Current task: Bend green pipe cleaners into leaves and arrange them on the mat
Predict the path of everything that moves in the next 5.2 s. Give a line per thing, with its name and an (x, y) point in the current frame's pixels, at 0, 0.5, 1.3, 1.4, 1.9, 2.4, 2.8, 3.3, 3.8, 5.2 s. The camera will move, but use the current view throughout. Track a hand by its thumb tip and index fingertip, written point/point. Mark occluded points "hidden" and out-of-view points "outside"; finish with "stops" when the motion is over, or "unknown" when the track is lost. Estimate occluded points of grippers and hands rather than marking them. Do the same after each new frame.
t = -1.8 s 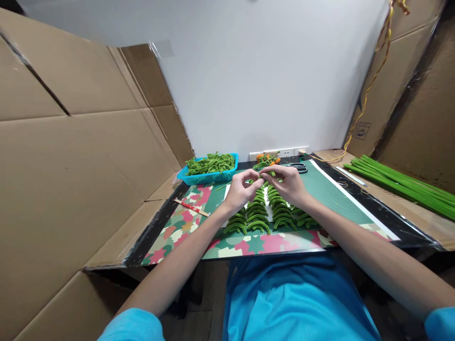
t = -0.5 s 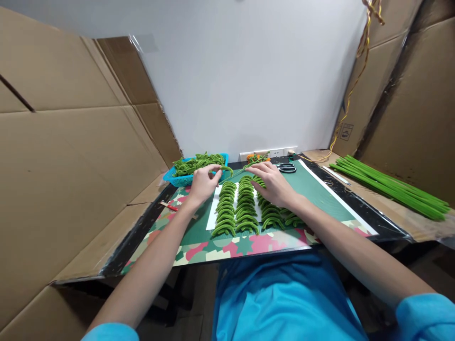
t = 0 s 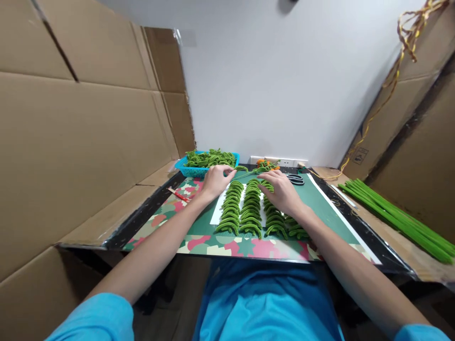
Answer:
green pipe cleaner leaf: (242, 168) (236, 170) (238, 180) (239, 180) (238, 181) (238, 181) stops
left hand: (236, 171)/(236, 173) (231, 171)/(233, 171) (233, 179)/(234, 179) (232, 179)/(234, 179) (231, 181)/(233, 183) (232, 182)/(234, 184) (232, 180)/(234, 181) (232, 180)/(235, 183) (232, 178)/(234, 187) (232, 178)/(235, 179)

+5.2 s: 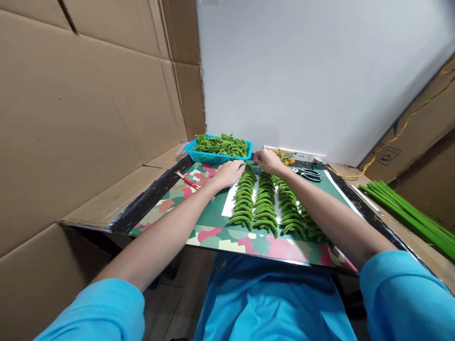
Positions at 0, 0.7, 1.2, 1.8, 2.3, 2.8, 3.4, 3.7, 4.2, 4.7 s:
right hand: (255, 161)/(254, 163) (252, 166)/(253, 166) (251, 167)/(252, 169) (251, 171)/(252, 171) (253, 173)/(253, 173) (250, 167)/(251, 166) (252, 171)/(253, 171) (252, 169)/(253, 169) stops

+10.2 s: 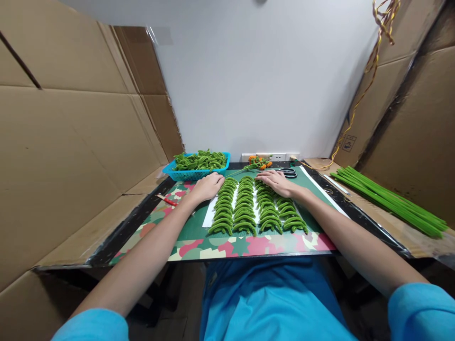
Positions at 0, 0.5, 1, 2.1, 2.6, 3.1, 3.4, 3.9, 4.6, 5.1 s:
right hand: (260, 175)/(252, 179) (263, 169)/(255, 175) (258, 174)/(253, 171) (276, 169)/(276, 178) (276, 171)/(275, 176) (265, 184)/(261, 174) (269, 190)/(261, 177) (272, 192)/(263, 178) (270, 192)/(260, 178) (274, 191)/(262, 178)

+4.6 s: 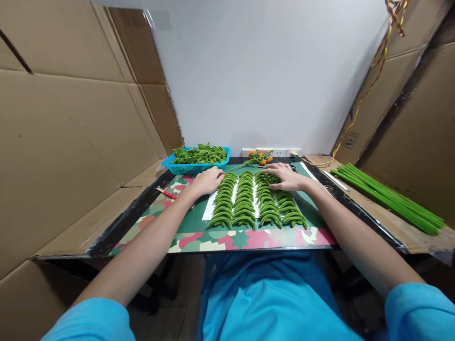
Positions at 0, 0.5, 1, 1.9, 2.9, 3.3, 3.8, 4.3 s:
right hand: (270, 187)/(260, 173) (273, 186)/(262, 174) (273, 188)/(261, 174) (285, 175)/(284, 178) (285, 178)/(281, 179) (283, 178)/(280, 179) (281, 177)/(278, 179) (281, 170)/(284, 176)

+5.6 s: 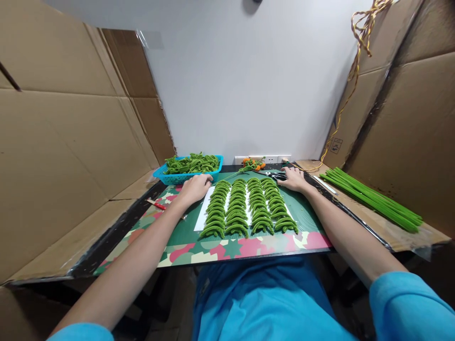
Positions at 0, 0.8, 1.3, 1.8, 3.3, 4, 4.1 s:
left hand: (209, 182)/(213, 181) (212, 185)/(214, 182) (210, 187)/(213, 181) (205, 189)/(208, 186) (201, 186)/(203, 183) (200, 185)/(201, 186) (199, 184)/(200, 186)

